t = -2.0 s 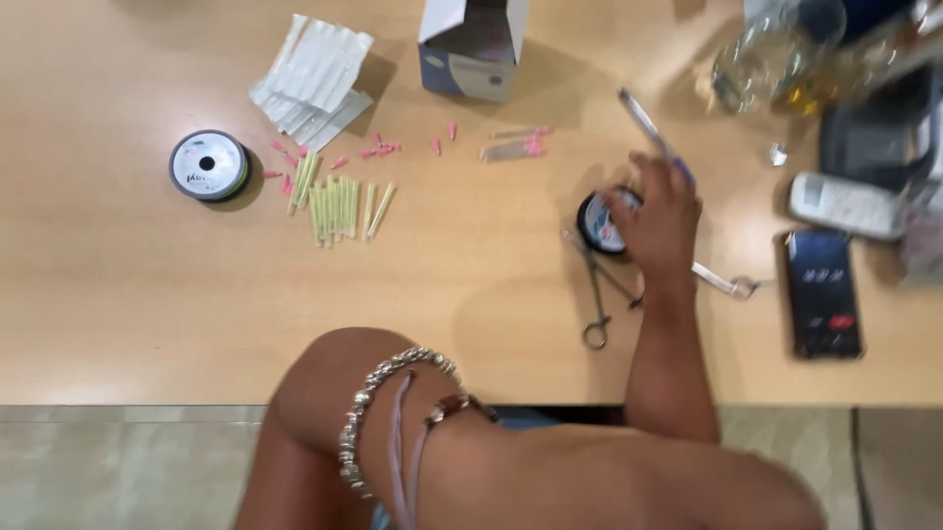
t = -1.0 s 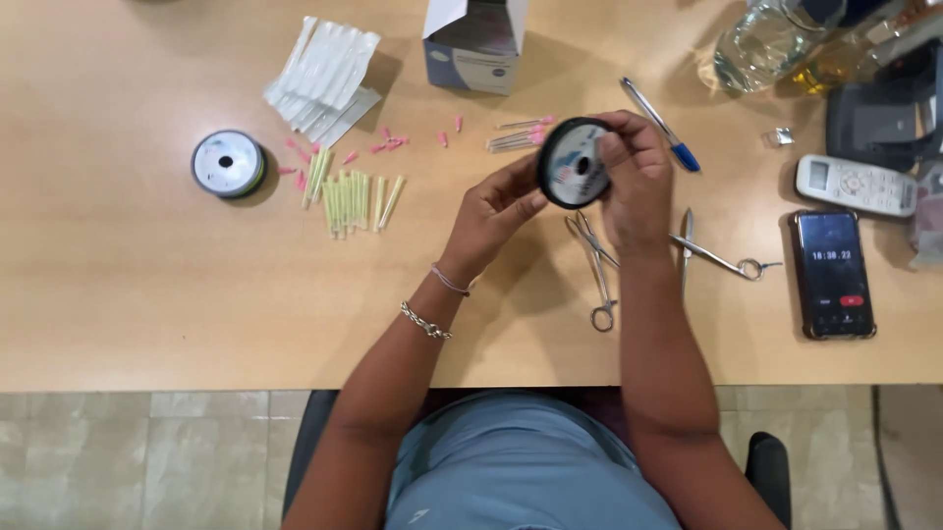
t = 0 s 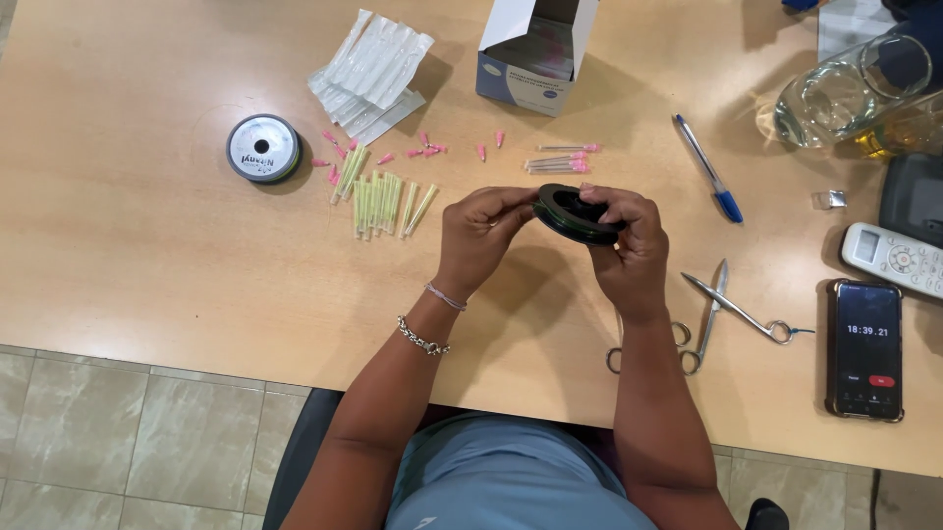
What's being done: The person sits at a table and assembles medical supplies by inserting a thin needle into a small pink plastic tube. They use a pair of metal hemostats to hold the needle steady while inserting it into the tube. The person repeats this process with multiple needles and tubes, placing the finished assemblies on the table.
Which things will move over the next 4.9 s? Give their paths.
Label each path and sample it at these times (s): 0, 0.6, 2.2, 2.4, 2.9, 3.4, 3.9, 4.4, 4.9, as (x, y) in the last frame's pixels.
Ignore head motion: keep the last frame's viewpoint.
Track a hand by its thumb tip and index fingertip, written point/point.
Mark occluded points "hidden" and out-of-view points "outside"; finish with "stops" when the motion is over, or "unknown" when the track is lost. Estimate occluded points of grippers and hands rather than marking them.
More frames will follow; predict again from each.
black spool of dark green nylon line: (578, 213) (644, 204) (637, 312) (686, 290) (664, 299) (671, 292) (665, 280) (669, 228) (669, 229)
left hand: (536, 207)/(534, 190) (490, 174)/(495, 175) outside (72, 173)/(67, 183) (373, 183)/(367, 139) (656, 245)/(660, 235) (645, 235)/(645, 231) (640, 207)/(632, 204) (632, 207)/(625, 205)
right hand: (581, 218)/(607, 221) (658, 205)/(691, 175) (622, 268)/(619, 275) (679, 243)/(674, 247) (657, 253)/(653, 257) (664, 250)/(659, 251) (661, 240)/(654, 239) (679, 191)/(674, 191) (756, 255)/(777, 241)

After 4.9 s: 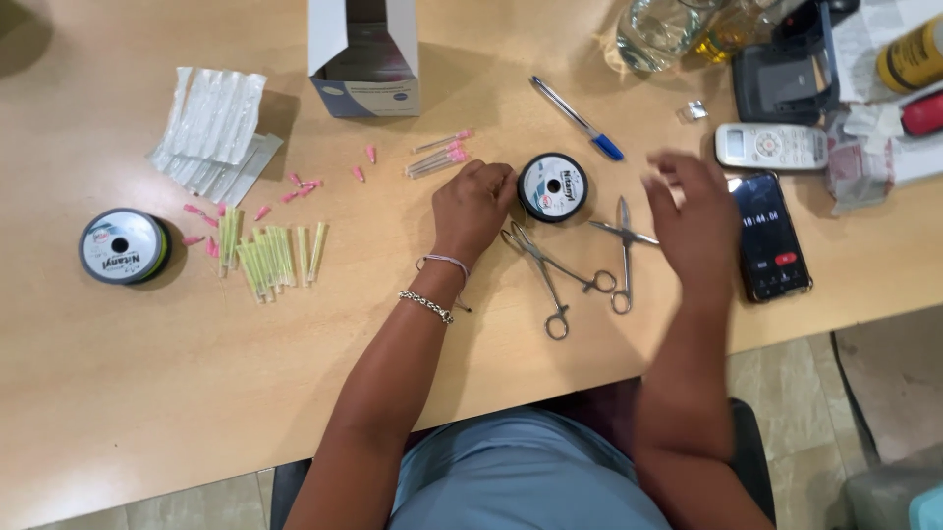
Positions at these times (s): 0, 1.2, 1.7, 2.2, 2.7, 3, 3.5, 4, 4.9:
steel scissors: (626, 236) (617, 262) (530, 211) (609, 210) (634, 232) stops
needle with pink hub: hidden hidden hidden hidden hidden hidden (430, 166) (444, 163) (481, 191)
clear plastic needle cap: hidden hidden hidden hidden hidden hidden (417, 173) (435, 181) (467, 194)
thin length of nylon line: hidden hidden hidden hidden hidden (472, 199) (473, 284) hidden hidden
left hand: (514, 176)/(508, 176) (506, 171)/(503, 171) (505, 170)/(504, 170) (499, 165)/(501, 162) (467, 187)/(479, 180) (445, 206)/(457, 202) (459, 214)/(468, 212) (445, 178)/(433, 162) (470, 196)/(473, 192)
right hand: (635, 185)/(647, 165) (599, 267)/(603, 269) (526, 211)/(535, 246) (586, 259)/(604, 237) (632, 251)/(658, 209) (487, 211)/(486, 194) (481, 194)/(477, 198) (646, 122)/(649, 117) (503, 169)/(500, 182)

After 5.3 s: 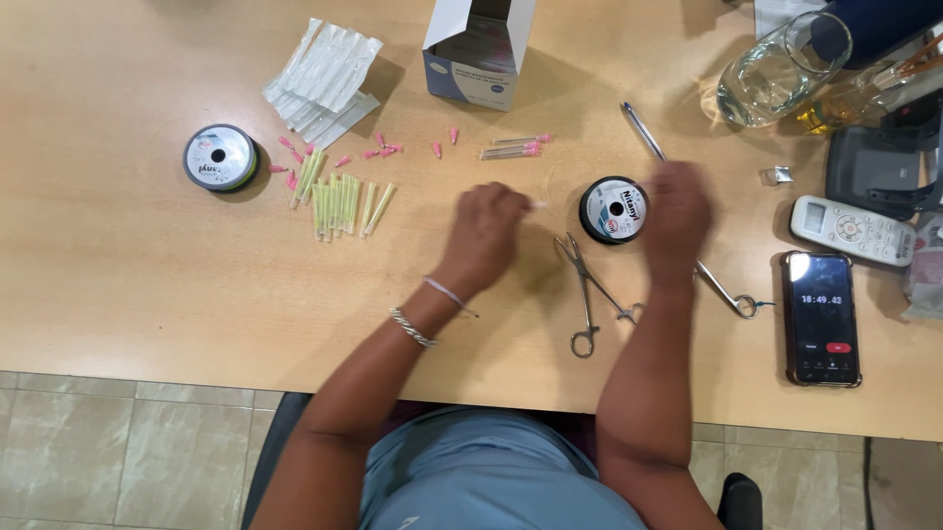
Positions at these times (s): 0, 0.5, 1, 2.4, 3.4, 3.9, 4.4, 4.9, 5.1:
needle with pink hub: (526, 185) (495, 179) (464, 174) (489, 195) (471, 196) stops
clear plastic needle cap: (536, 205) (516, 183) (498, 164) stops
thin length of nylon line: hidden (572, 170) hidden (522, 207) (503, 220) stops
left hand: (523, 211)/(526, 208) (529, 192)/(528, 179) (476, 181)/(492, 182) (464, 177)/(472, 175) (448, 166)/(450, 177) stops
right hand: (665, 172)/(650, 194) (626, 167)/(616, 175) (533, 206)/(512, 184) (526, 198)/(526, 197) (511, 217)/(517, 221) (511, 216)/(511, 223) stops

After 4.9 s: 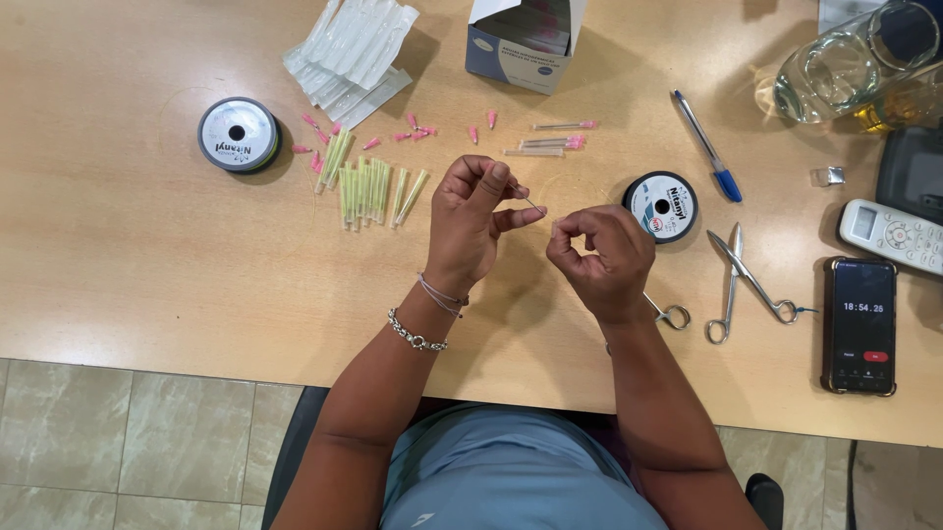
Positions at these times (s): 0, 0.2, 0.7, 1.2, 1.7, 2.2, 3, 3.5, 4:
needle with pink hub: (525, 197) (525, 197) (524, 196) (526, 199) (517, 189) (489, 169) (519, 191) (493, 173) (505, 179)
left hand: (499, 162)/(498, 174) (500, 163)/(498, 174) (499, 163)/(498, 174) (502, 165)/(500, 176) (493, 160)/(490, 167) (476, 151)/(470, 155) (520, 176)/(507, 174) (486, 156)/(475, 156) (505, 167)/(491, 163)
right hand: (567, 218)/(564, 227) (567, 218)/(561, 227) (568, 217)/(563, 227) (548, 213)/(549, 214) (530, 230)/(570, 199) (534, 223)/(561, 184) (541, 225)/(578, 208) (533, 236)/(555, 208) (540, 220)/(565, 203)

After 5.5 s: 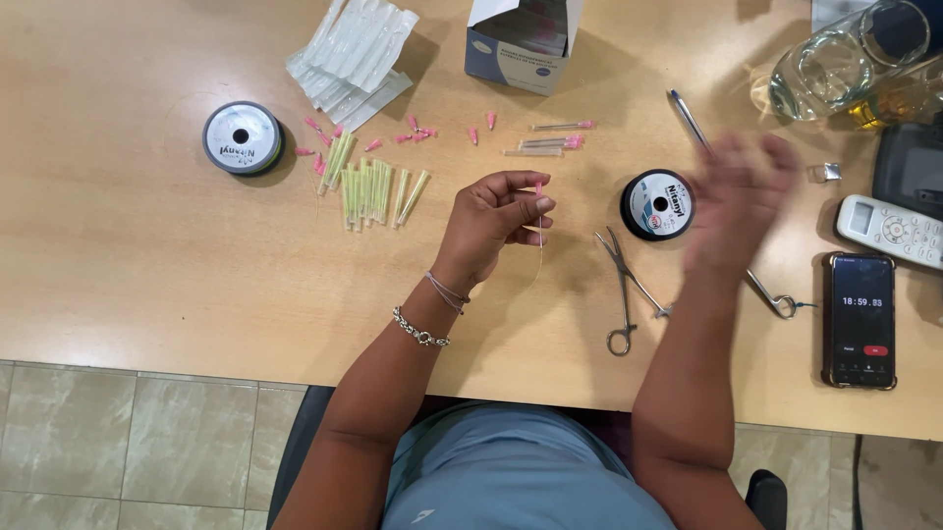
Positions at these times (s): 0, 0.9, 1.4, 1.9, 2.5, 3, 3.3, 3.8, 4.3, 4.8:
needle with pink hub: (539, 211) (549, 225) (546, 223) (532, 208) (550, 228) (555, 236) (556, 235) (552, 229) (528, 175) (537, 172)
left hand: (546, 203)/(546, 182) (560, 217)/(556, 198) (555, 212)/(551, 192) (539, 193)/(534, 178) (561, 213)/(557, 197) (567, 222)/(564, 204) (568, 222)/(564, 205) (557, 213)/(556, 197) (499, 168)/(491, 163) (506, 169)/(498, 167)
right hand: (725, 151)/(765, 146) (653, 162)/(649, 166) (636, 169)/(658, 156) (623, 185)/(644, 166) (578, 192)/(576, 182) (574, 193)/(573, 193) (577, 190)/(575, 191) (582, 185)/(577, 178) (630, 212)/(634, 198) (626, 344)/(656, 304)

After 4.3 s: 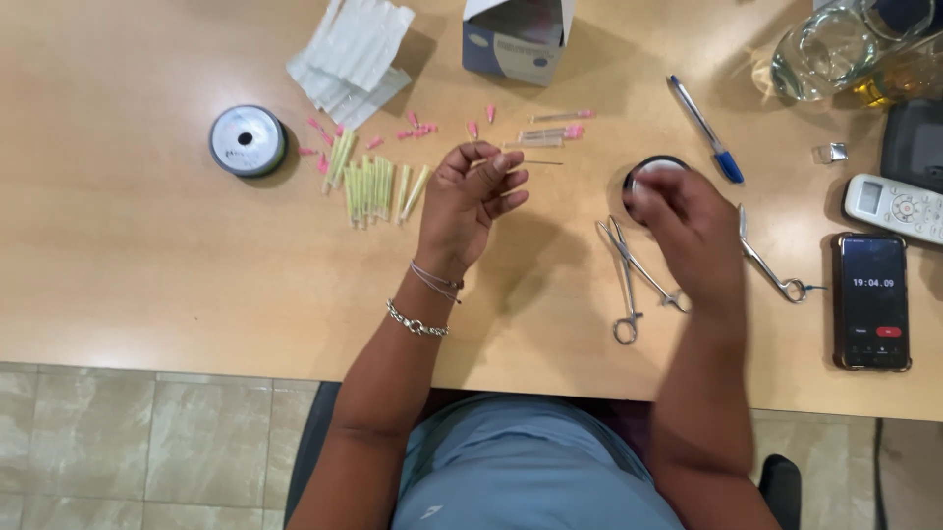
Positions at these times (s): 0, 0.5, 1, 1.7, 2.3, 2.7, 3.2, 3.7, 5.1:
curved metal hemostat: (626, 259) (634, 268) (661, 274) (560, 264) (534, 220) (535, 210) (613, 236) (697, 286) (545, 188)
needle with pink hub: (530, 162) (539, 159) (548, 165) (563, 180) (537, 159) (534, 154) (567, 173) (601, 195) (512, 150)
left hand: (501, 156)/(493, 152) (508, 157)/(500, 156) (522, 165)/(514, 163) (536, 178)/(529, 178) (513, 163)/(507, 163) (512, 162)/(505, 162) (546, 180)/(544, 171) (568, 197)/(572, 189) (504, 157)/(507, 145)
right hand: (634, 195)/(637, 181) (635, 330)/(663, 289) (647, 326)/(671, 304) (516, 319)/(527, 292) (506, 278)/(529, 265) (504, 270)/(528, 261) (527, 282)/(551, 276) (555, 308)/(580, 306) (512, 262)/(534, 251)

